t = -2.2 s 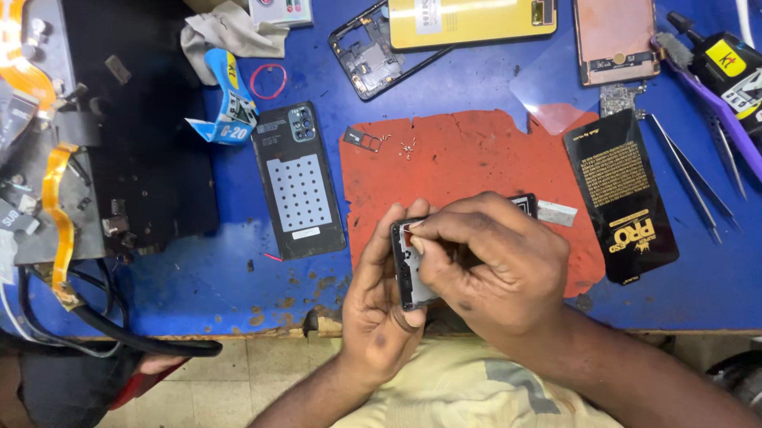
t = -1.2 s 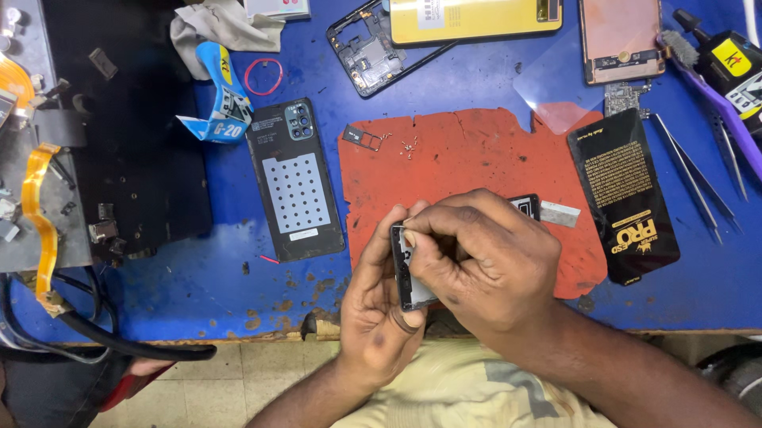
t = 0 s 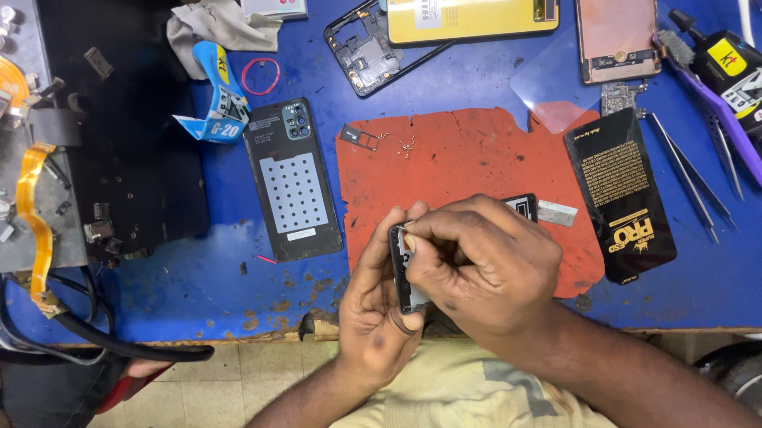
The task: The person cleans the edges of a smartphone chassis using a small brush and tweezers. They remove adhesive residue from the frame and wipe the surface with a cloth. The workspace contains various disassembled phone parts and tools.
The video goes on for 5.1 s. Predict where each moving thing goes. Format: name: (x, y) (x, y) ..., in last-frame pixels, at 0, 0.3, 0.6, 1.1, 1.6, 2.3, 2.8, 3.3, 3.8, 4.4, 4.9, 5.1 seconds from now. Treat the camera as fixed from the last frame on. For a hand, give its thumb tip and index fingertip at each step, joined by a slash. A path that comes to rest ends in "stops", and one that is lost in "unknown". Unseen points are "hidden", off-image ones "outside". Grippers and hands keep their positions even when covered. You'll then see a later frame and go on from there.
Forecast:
black phone chassis with grey inner plate: (458, 253) (459, 254) (459, 254) (465, 257) (468, 266) (451, 297) (445, 262) (442, 264) (442, 267) (440, 267) (441, 263) (443, 259)
small narrow razor blade piece: (404, 237) (402, 239) (403, 237) (545, 212) (545, 279) (508, 308) (459, 219) (428, 210) (427, 223) (424, 210) (411, 261) (421, 250)
left hand: (419, 315)/(396, 214) (421, 316)/(395, 214) (419, 315)/(396, 214) (427, 321)/(385, 211) (443, 356)/(375, 286) (386, 271)/(467, 245) (392, 245)/(476, 238) (394, 248)/(468, 226) (399, 247)/(465, 240) (392, 249)/(464, 233) (390, 245)/(448, 239) (386, 245)/(451, 229)
right hand: (412, 237)/(424, 227) (411, 240)/(421, 227) (413, 239)/(426, 227) (556, 216)/(564, 215) (562, 289)/(551, 281) (523, 307)/(517, 297) (484, 218)/(477, 210) (449, 213)/(443, 199) (446, 226)/(437, 214) (448, 212)/(441, 200) (427, 262)/(420, 252) (436, 254)/(430, 239)

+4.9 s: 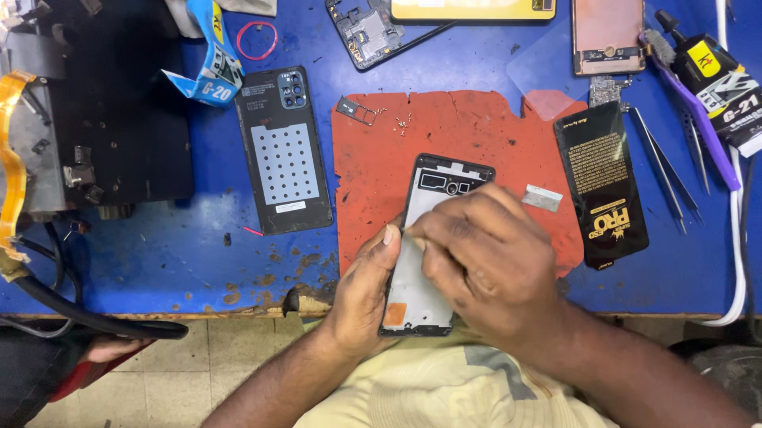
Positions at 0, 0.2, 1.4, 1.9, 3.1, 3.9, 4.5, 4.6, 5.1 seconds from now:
black phone chassis with grey inner plate: (431, 246) (434, 242) (430, 240) (424, 233) (416, 230) stops
small narrow razor blade piece: (411, 237) (420, 226) (403, 254) (396, 241) (378, 301) (377, 298) (378, 325) (388, 311) (378, 320)
left hand: (385, 228)/(437, 225) (381, 226)/(441, 216) (379, 224)/(433, 218) (372, 211)/(425, 183) (367, 206)/(423, 179) (366, 206)/(419, 173) (366, 201)/(420, 175) (367, 202)/(418, 174) (362, 198)/(418, 172)
right hand: (425, 239)/(422, 227) (434, 231)/(431, 214) (420, 259)/(415, 243) (413, 245)/(408, 233) (395, 301)/(388, 290) (396, 300)/(388, 289) (398, 325)/(387, 315) (403, 308)/(393, 301) (390, 315)/(385, 308)

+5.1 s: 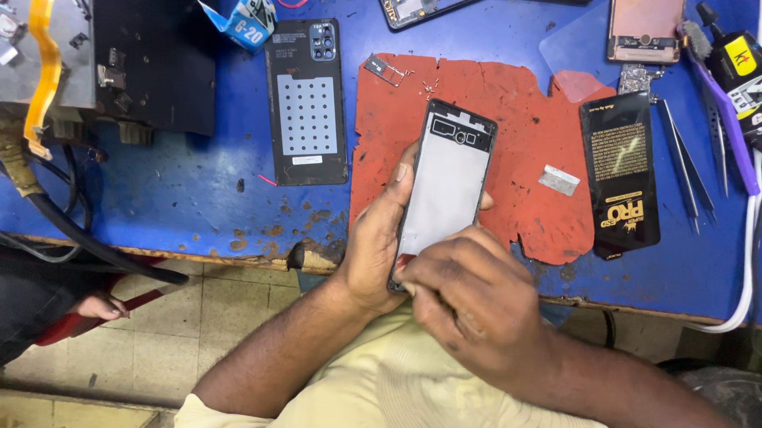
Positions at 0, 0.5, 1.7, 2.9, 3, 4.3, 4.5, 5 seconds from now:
black phone chassis with grey inner plate: (443, 199) (442, 197) (444, 197) (445, 196) (443, 193) (549, 130) (568, 123) (545, 126)
small narrow razor blade piece: (402, 283) (403, 273) (402, 276) (409, 289) (427, 282) hidden hidden hidden
left hand: (396, 162)/(452, 144) (397, 163)/(450, 142) (397, 163)/(451, 143) (403, 160)/(459, 144) (399, 158)/(456, 141) (427, 212)/(418, 212) (407, 203)/(393, 208) (434, 224)/(396, 140)
right hand: (414, 281)/(413, 271) (418, 274)/(417, 264) (414, 277)/(414, 263) (428, 296)/(417, 280) (447, 282)/(440, 268) (517, 207)/(528, 209) (544, 201)/(545, 189) (554, 197)/(537, 173)

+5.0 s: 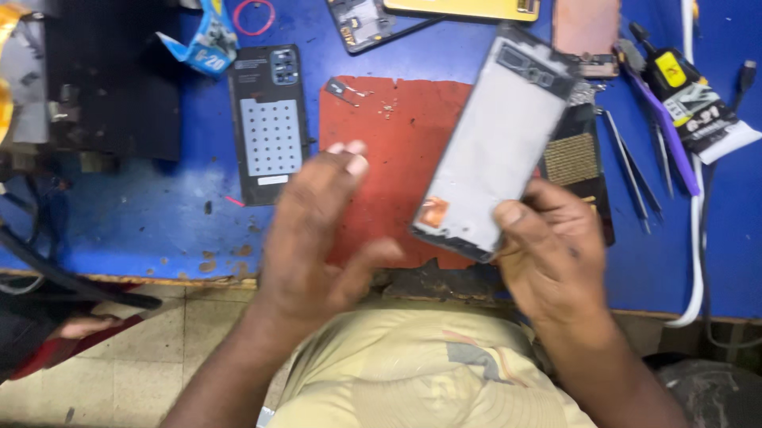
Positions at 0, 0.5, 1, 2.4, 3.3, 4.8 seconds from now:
black phone chassis with grey inner plate: (495, 145) (401, 176) (364, 208) (388, 232) (402, 261) (400, 255)
purple toothbrush: (662, 115) (662, 115) (662, 115) (662, 115) (512, 199) (576, 194)
long metal tweezers: (631, 170) (631, 170) (631, 170) (549, 174) (542, 188) (542, 188)
left hand: (399, 242)/(353, 166) (405, 255)/(299, 144) (260, 152)/(351, 91) (400, 189)/(411, 146) (422, 210)/(425, 179) (413, 203)/(414, 172)
right hand: (509, 209)/(493, 188) (480, 220)/(467, 206) (666, 144)/(668, 121) (531, 178)/(537, 167) (526, 198)/(542, 191) (584, 201)/(601, 209)

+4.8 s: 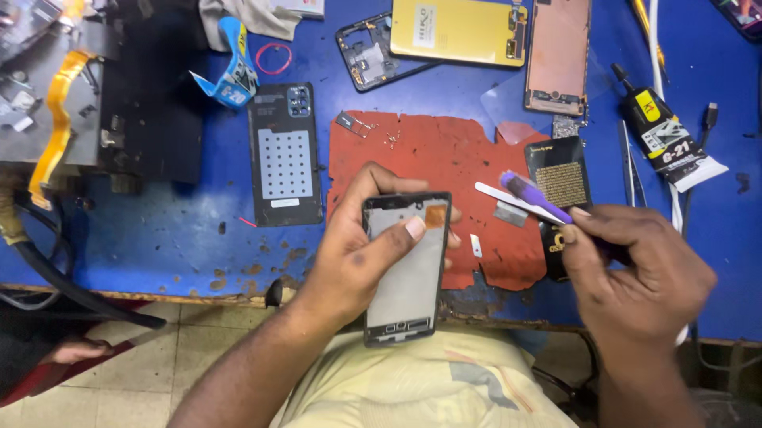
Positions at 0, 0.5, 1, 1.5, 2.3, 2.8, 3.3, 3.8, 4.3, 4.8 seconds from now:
black phone chassis with grey inner plate: (405, 269) (387, 200) (354, 180) (359, 183) (329, 172) (342, 175) (390, 195) (378, 209) (348, 189) (301, 152)
purple toothbrush: (563, 215) (460, 202) (533, 225) (506, 201) (431, 262) (415, 261) (397, 237) (383, 250) (401, 266) (471, 284)
left hand: (417, 220)/(417, 194) (385, 172)/(390, 121) (319, 144)/(311, 86) (320, 146)/(315, 84) (191, 140)/(284, 106) (188, 142)/(311, 106) (258, 176)/(379, 125) (238, 180)/(364, 138) (204, 169)/(334, 125) (143, 95)/(252, 65)
right hand: (571, 222)/(586, 228) (466, 211)/(473, 206) (543, 232)/(564, 234) (516, 212)/(530, 206) (445, 295)/(439, 266) (421, 277)/(421, 261) (418, 266)/(412, 245) (408, 276)/(402, 253) (407, 281)/(402, 256) (483, 295)/(489, 280)

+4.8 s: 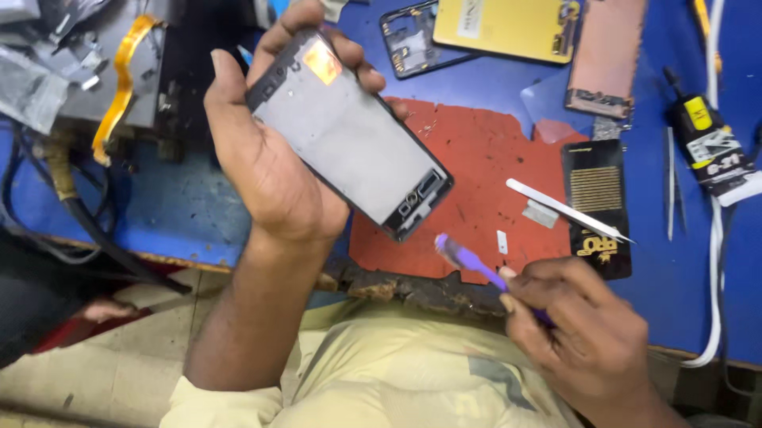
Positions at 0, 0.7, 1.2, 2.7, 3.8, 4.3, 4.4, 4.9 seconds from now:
black phone chassis with grey inner plate: (349, 134) (368, 163) (412, 180) (488, 233) (440, 288) (439, 289) (440, 290) (453, 278)
purple toothbrush: (500, 282) (585, 181) (617, 188) stops
small narrow razor blade piece: (502, 241) (502, 241) (507, 235) (476, 200) (463, 213) (462, 214) (463, 215) (479, 208)
left hand: (210, 66)/(314, 45) (243, 74)/(347, 54) (362, 95)/(423, 84) (450, 249)/(457, 174) (394, 221)/(466, 217) (394, 223)/(465, 217) (395, 223)/(465, 218) (399, 234)/(455, 200)
right hand: (511, 294)/(519, 280) (593, 200)/(602, 191) (505, 258)/(511, 229) (474, 214)/(481, 200) (473, 225)/(474, 209) (466, 226)/(469, 212) (466, 226)/(468, 211) (486, 218)/(490, 206)

